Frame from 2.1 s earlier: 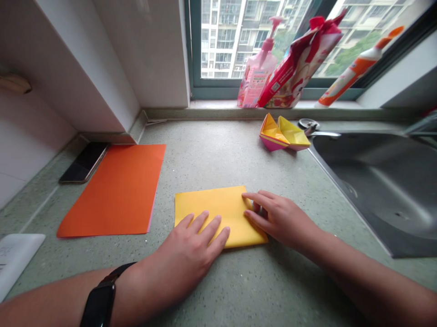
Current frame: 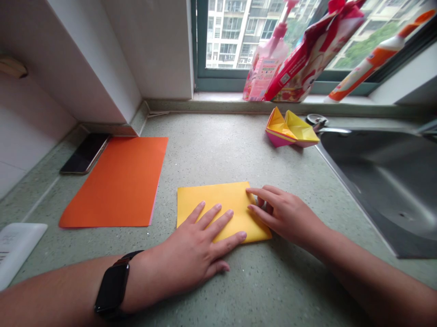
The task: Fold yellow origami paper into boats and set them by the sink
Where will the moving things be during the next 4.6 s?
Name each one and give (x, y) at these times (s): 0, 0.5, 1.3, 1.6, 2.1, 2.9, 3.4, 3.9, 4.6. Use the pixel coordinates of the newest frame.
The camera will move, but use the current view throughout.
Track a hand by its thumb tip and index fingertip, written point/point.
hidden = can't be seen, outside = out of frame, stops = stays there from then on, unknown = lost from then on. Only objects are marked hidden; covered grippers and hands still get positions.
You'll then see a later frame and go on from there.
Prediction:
left hand: (232, 269)/(245, 237) (230, 268)/(242, 238) (240, 301)/(249, 242) (251, 302)/(256, 239) (258, 294)/(263, 237) (204, 305)/(216, 253) (177, 286)/(167, 265) (210, 242)/(211, 207) (204, 248)/(207, 208)
right hand: (252, 205)/(246, 196) (251, 210)/(246, 196) (251, 212)/(245, 196) (249, 213)/(245, 195) (252, 221)/(244, 194) (252, 221)/(247, 197) (251, 220)/(246, 196) stops

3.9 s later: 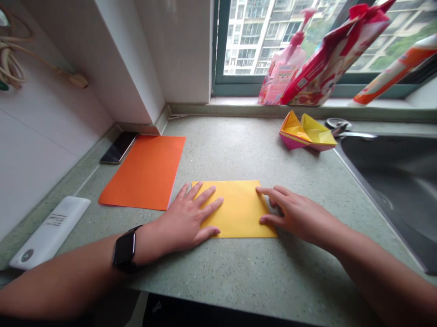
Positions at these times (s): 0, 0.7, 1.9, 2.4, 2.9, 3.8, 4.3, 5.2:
yellow origami paper sheet: (229, 208) (231, 208) (226, 192) (226, 193) (226, 194) (227, 194) stops
left hand: (219, 231)/(221, 201) (213, 237)/(218, 202) (212, 225)/(236, 223) (208, 231)/(214, 232) (191, 237)/(188, 240) (217, 234)/(214, 234) (206, 235)/(198, 223) (223, 240)/(222, 210)
right hand: (259, 217)/(255, 195) (261, 213)/(256, 191) (253, 224)/(241, 225) (275, 215)/(274, 223) (276, 215)/(274, 223) (276, 215)/(273, 222) (273, 206)/(270, 212) (246, 203)/(239, 205)

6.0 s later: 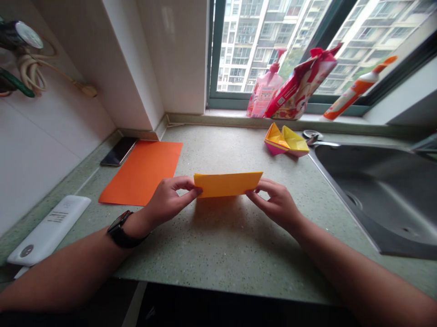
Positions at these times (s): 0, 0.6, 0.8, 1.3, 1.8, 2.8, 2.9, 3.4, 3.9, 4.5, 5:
yellow origami paper sheet: (226, 184) (222, 196) (220, 198) (221, 202) stops
left hand: (202, 189)/(197, 196) (203, 196)/(199, 182) (201, 203)/(200, 191) (200, 207)/(202, 209) (202, 205)/(202, 208) (227, 242)/(237, 218) (229, 239)/(237, 216) (238, 217)/(239, 198) stops
right hand: (247, 192)/(247, 197) (243, 205)/(241, 177) (243, 205)/(237, 179) (242, 210)/(235, 203) (244, 212)/(235, 204) (244, 212)/(236, 203) (244, 212)/(235, 203) (244, 214)/(236, 202) (244, 213)/(235, 201) (244, 214)/(236, 203) (248, 213)/(238, 196)

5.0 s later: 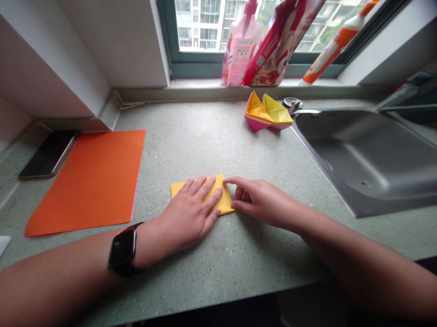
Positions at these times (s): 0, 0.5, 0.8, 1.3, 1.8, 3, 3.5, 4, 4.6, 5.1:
right hand: (233, 204)/(220, 186) (235, 201)/(222, 187) (235, 208)/(224, 183) (232, 206)/(226, 179) (235, 204)/(226, 175) (238, 204)/(225, 175) (230, 202)/(221, 189) (229, 207)/(221, 188) (230, 207)/(220, 189) (229, 205)/(218, 186)

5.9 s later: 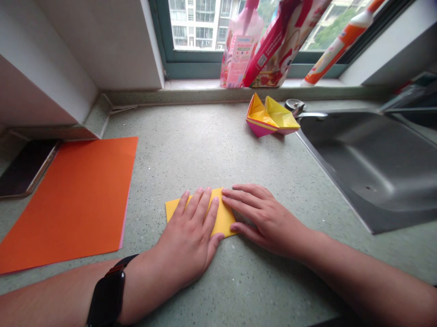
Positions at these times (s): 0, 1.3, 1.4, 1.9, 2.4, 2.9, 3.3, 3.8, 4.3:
left hand: (222, 235)/(219, 201) (220, 231)/(221, 202) (221, 235)/(230, 213) (219, 241)/(231, 226) (226, 262)/(233, 231) (230, 263)/(226, 236) (210, 261)/(212, 241) (163, 262)/(166, 252) (218, 273)/(228, 234)
right hand: (232, 222)/(218, 200) (230, 219)/(217, 199) (231, 215)/(218, 201) (230, 210)/(216, 200) (230, 211)/(217, 200) (228, 218)/(217, 202) (224, 226)/(217, 202) stops

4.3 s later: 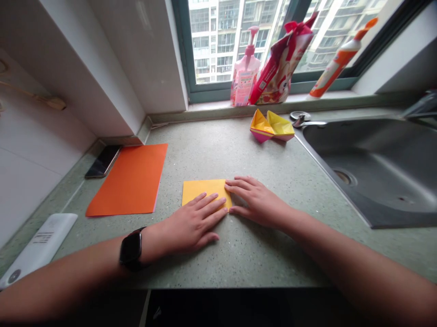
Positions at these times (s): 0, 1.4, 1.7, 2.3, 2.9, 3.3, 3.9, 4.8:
yellow origami paper sheet: (206, 196) (207, 197) (208, 194) (211, 187) stops
left hand: (219, 239)/(229, 212) (188, 220)/(180, 223) (206, 219)/(201, 211) (202, 202)/(199, 189) (204, 205)/(201, 179) (205, 211)/(202, 180) (207, 233)/(222, 215) (219, 215)/(219, 198)
right hand: (228, 208)/(221, 190) (230, 206)/(224, 192) (230, 205)/(226, 191) (230, 225)/(217, 210) (233, 205)/(223, 197) (237, 209)/(224, 213) (243, 209)/(226, 214) (242, 196)/(226, 190)

